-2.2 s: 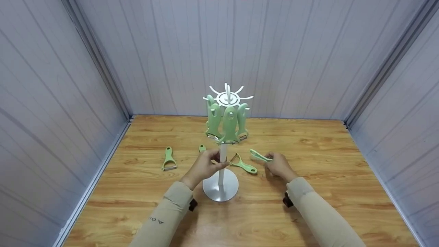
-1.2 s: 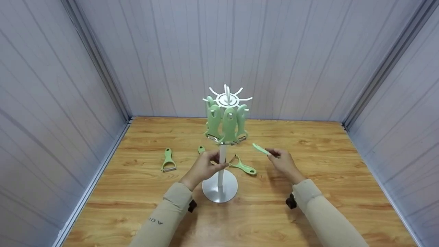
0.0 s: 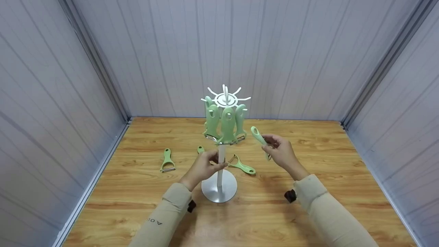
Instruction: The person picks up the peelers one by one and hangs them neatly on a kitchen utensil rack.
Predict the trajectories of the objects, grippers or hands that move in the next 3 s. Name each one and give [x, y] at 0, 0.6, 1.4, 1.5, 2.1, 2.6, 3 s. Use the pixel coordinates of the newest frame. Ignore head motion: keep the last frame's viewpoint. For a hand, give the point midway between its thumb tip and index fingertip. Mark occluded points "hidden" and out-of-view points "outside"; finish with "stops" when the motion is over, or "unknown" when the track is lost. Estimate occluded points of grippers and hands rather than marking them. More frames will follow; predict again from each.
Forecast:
green peeler: [261, 140] [262, 133] [263, 122] [264, 120] [264, 112] [261, 110] [253, 111]
right hand: [259, 139] [259, 133] [261, 122] [261, 121] [261, 114] [258, 111] [249, 112]

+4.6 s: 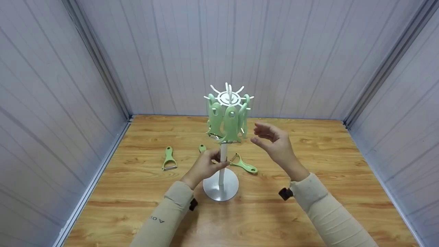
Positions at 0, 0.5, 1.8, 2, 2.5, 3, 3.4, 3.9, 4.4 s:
green peeler: [244, 165] [244, 165] [244, 165] [244, 165] [244, 165] [243, 164] [243, 163] [246, 163] [250, 159]
right hand: [251, 131] [251, 141] [248, 159] [248, 160] [247, 165] [246, 169] [247, 172] [249, 165] [253, 157]

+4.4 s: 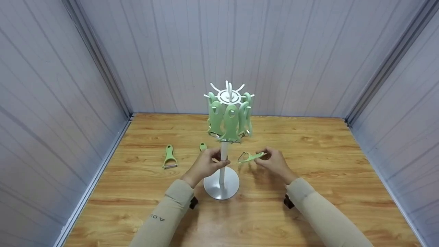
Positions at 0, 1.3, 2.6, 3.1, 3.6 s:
green peeler: [251, 157] [266, 140] [266, 116] [265, 105] [259, 96]
right hand: [254, 155] [258, 134] [265, 115] [264, 104] [259, 96]

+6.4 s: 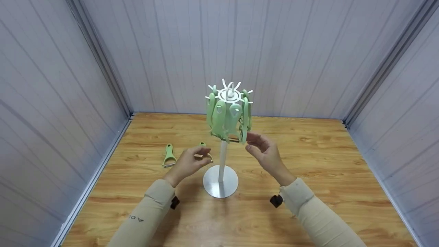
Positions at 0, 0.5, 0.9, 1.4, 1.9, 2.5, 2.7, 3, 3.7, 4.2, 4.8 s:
green peeler: [204, 152] [204, 152] [204, 152] [204, 153] [205, 153] [203, 155] [201, 155] [198, 152] [195, 151] [195, 135] [195, 121]
left hand: [209, 154] [201, 147] [200, 148] [200, 149] [202, 150] [201, 153] [199, 154] [197, 149] [190, 153] [193, 136] [194, 122]
right hand: [244, 139] [228, 148] [222, 150] stops

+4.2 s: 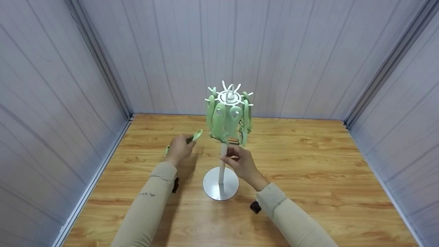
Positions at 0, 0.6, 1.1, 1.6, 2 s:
green peeler: [195, 137] [195, 123] [196, 113] [197, 105] [199, 99]
left hand: [193, 138] [194, 124] [194, 115] [195, 105] [197, 100]

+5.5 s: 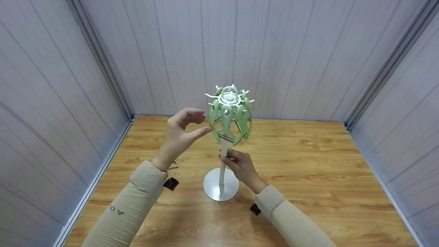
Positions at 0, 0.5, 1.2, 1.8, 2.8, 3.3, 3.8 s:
green peeler: [174, 164] [174, 164] [174, 164] [174, 164] [171, 154] [172, 155] [177, 156]
left hand: [205, 120] [196, 122] [184, 132] [176, 140] [171, 150] stops

